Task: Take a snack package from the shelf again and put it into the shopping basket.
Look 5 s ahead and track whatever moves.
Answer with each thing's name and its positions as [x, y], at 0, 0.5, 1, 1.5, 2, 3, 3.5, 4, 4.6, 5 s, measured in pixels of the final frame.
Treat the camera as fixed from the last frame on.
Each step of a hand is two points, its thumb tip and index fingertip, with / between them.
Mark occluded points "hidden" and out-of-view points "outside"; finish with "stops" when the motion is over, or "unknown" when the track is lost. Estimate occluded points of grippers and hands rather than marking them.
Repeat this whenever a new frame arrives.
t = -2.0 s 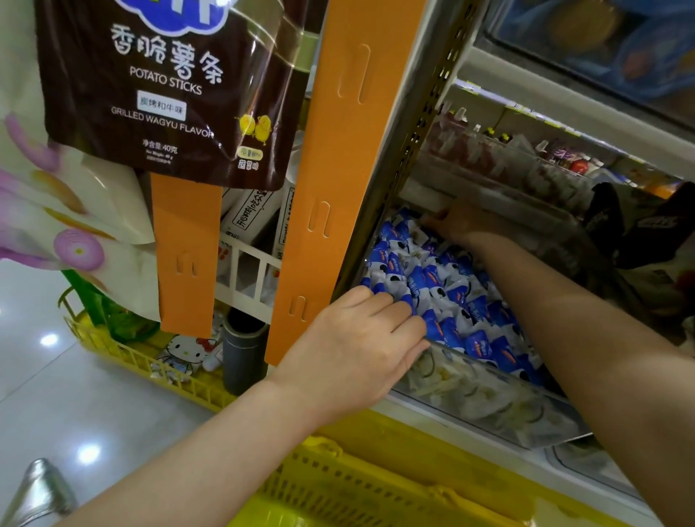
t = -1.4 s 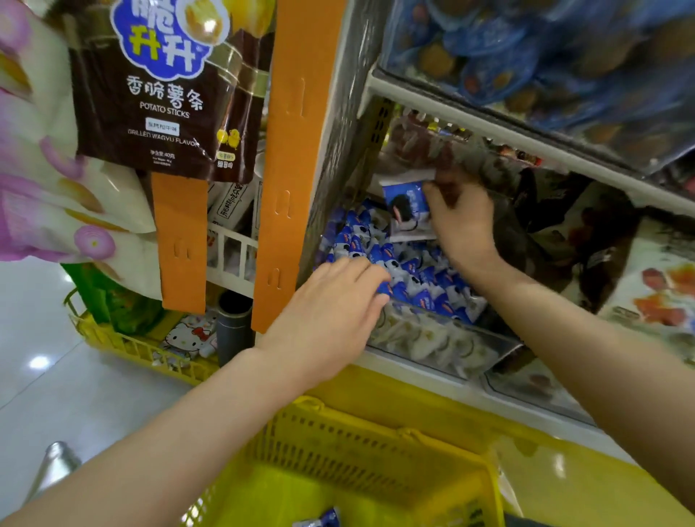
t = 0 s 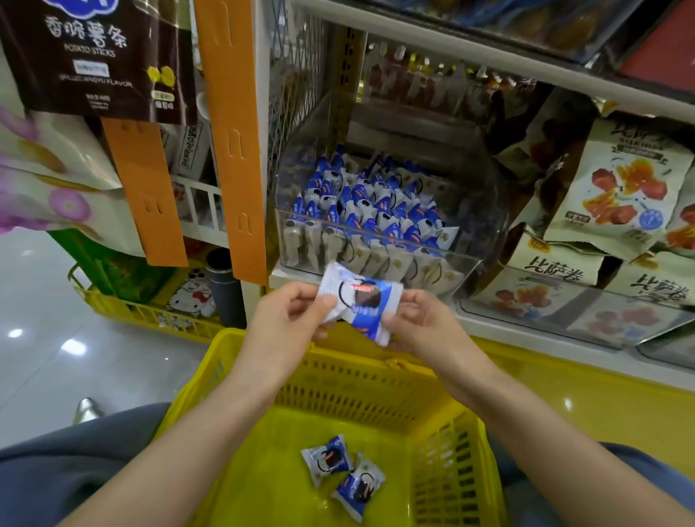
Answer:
blue and white cookie packet: [359, 301] [353, 357] [342, 297] [351, 304] [368, 306] [368, 314] [360, 300] [344, 304] [402, 158] [369, 132]
left hand: [330, 294]/[336, 295] [348, 308]/[350, 325] [321, 275]/[355, 302] [340, 285]/[338, 272] [358, 314]/[363, 288] [349, 322]/[344, 307] [346, 285]/[352, 289] [344, 277]/[349, 278] [339, 206]/[347, 196] [336, 218]/[329, 233]
right hand: [376, 313]/[377, 300] [351, 321]/[350, 321] [359, 316]/[357, 315] [361, 304]/[350, 291] [363, 306]/[363, 295] [354, 313]/[360, 299] [352, 310]/[356, 281] [356, 311]/[352, 289] [408, 164]/[407, 162] [370, 131]/[379, 127]

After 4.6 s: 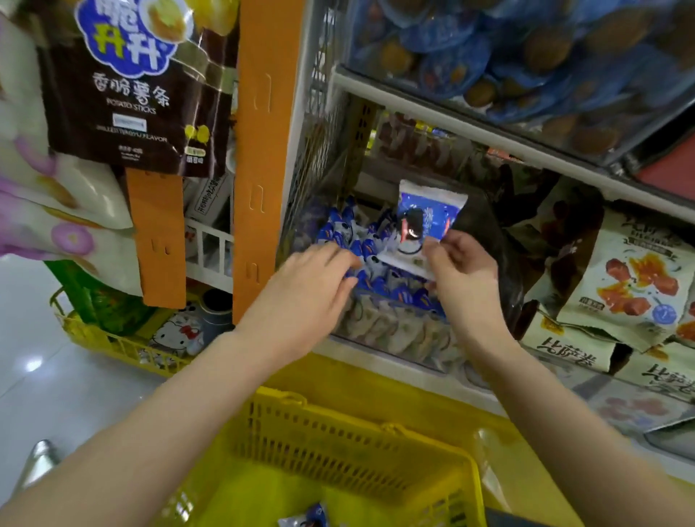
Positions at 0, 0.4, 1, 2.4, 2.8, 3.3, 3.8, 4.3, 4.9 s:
blue and white cookie packet: [421, 227] [382, 189] [367, 207] hidden hidden hidden hidden hidden hidden
blue and white cookie packet: hidden hidden hidden [389, 203] [374, 330] [364, 423] [384, 389] [398, 410] [386, 381]
left hand: [357, 270]/[363, 258] [351, 280]/[340, 292] [352, 279]/[343, 286] [352, 278]/[358, 270] [371, 330]/[363, 312] [361, 373]/[360, 392] [365, 368]/[362, 358] [366, 372]/[382, 378] [382, 387]/[379, 357]
right hand: [427, 234]/[425, 230] [383, 189]/[392, 185] [368, 208]/[377, 210] [409, 169]/[402, 171] [401, 296]/[388, 305] [365, 381]/[373, 393] [394, 402]/[397, 379] [378, 414]/[387, 389] [397, 392]/[387, 372]

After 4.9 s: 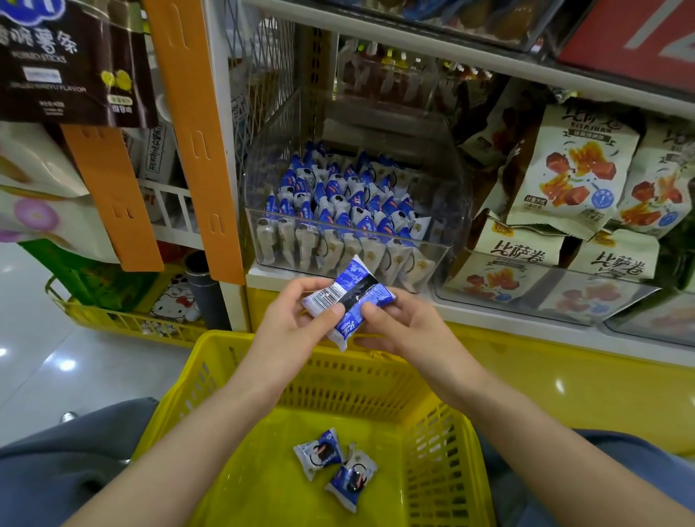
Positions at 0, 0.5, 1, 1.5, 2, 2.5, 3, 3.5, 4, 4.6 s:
blue and white cookie packet: [349, 300] [358, 310] [332, 290] [339, 268] [358, 122] [334, 149] hidden hidden hidden hidden
blue and white cookie packet: hidden hidden hidden hidden hidden hidden hidden [365, 144] [334, 186] [343, 291]
left hand: [343, 305]/[339, 279] [346, 312]/[349, 300] [343, 289]/[346, 282] [332, 260]/[334, 246] [306, 214]/[302, 230] [307, 214]/[301, 228] [309, 212]/[307, 228] [308, 214]/[306, 230] [309, 205]/[312, 179] [335, 293]/[337, 258]
right hand: [359, 308]/[351, 294] [349, 315]/[357, 304] [348, 307]/[338, 276] [339, 289]/[338, 266] [362, 123]/[362, 127] [337, 149]/[341, 150] [372, 144]/[376, 150] [370, 132]/[374, 138] [350, 155]/[348, 156] [358, 269]/[361, 279]

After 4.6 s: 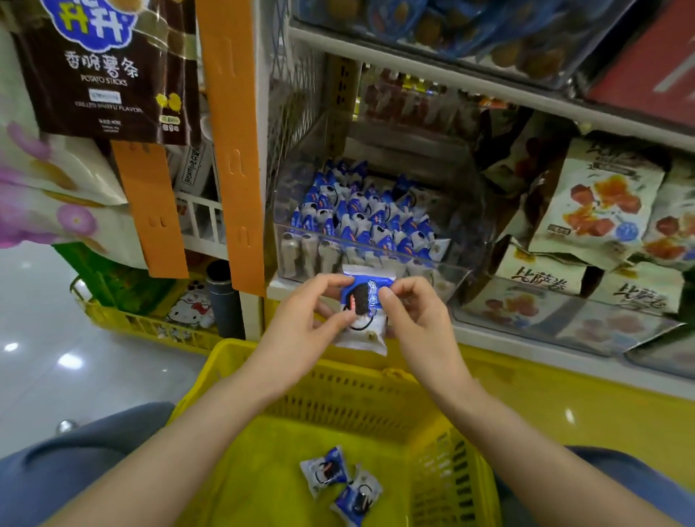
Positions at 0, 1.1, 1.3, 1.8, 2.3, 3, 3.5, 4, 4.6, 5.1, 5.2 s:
blue and white cookie packet: [365, 309] [379, 306] [378, 304] [367, 320] [348, 301] [353, 298] [396, 160] [379, 167] hidden hidden hidden
left hand: [357, 310]/[360, 276] [375, 325]/[369, 299] [370, 330]/[364, 320] [356, 313]/[358, 313] [329, 284]/[350, 283] [321, 255]/[337, 267] [336, 226]/[330, 241] [333, 226]/[331, 245] [335, 223]/[334, 243] stops
right hand: [380, 288]/[384, 298] [375, 297]/[369, 287] [376, 295]/[366, 287] [367, 311]/[348, 308] [352, 313]/[358, 265] [358, 305]/[356, 286] [396, 154]/[405, 162] [379, 172]/[385, 161] [388, 152]/[388, 166] [395, 177]/[396, 180] [396, 169]/[399, 176]

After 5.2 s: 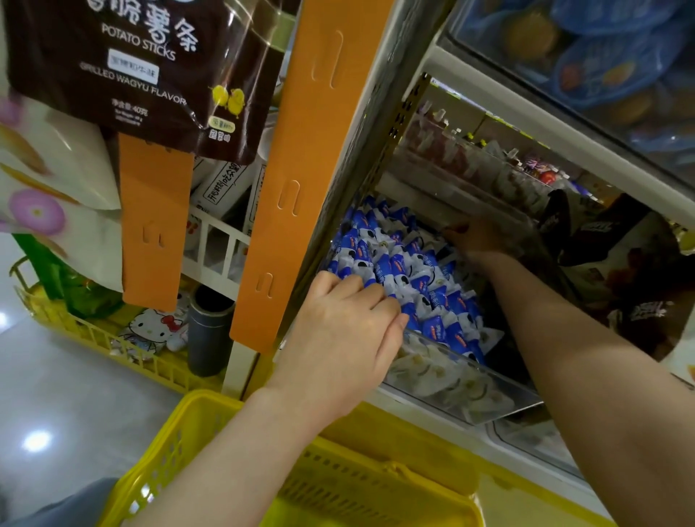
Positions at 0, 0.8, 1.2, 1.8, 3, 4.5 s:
blue and white cookie packet: hidden [434, 399] [400, 462] [409, 486] [421, 496] [427, 454]
left hand: [401, 305]/[387, 320] [428, 366]/[429, 363] [398, 441]/[408, 427] [423, 429]/[419, 433] [425, 426]/[431, 444] [418, 439]/[421, 410]
right hand: [445, 227]/[443, 234] [460, 353]/[457, 363] [427, 417]/[409, 423] [434, 434]/[431, 441] [446, 447]/[443, 445] [427, 449]/[430, 418]

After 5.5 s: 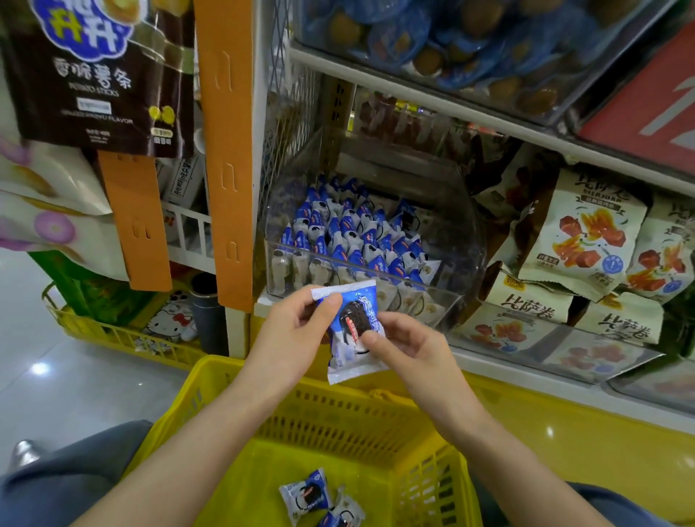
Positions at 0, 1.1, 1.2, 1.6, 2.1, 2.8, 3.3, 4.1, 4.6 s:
blue and white cookie packet: [353, 329] [382, 193] [385, 196] [379, 194] hidden hidden hidden hidden hidden
blue and white cookie packet: [406, 215] hidden hidden hidden hidden [405, 182] [352, 244] [357, 360] [375, 320]
left hand: [337, 292]/[352, 293] [330, 252]/[326, 264] [330, 252]/[326, 264] [331, 249]/[329, 264] [330, 250]/[328, 265] [328, 253]/[327, 268] [323, 233]/[326, 225] [355, 314]/[354, 337] [354, 310]/[355, 303]
right hand: [360, 335]/[358, 321] [385, 191]/[392, 179] [388, 194]/[396, 181] [381, 199]/[385, 194] [401, 187]/[406, 195] [398, 155]/[401, 156] [362, 214]/[348, 224] [363, 327]/[364, 338] [407, 319]/[402, 316]

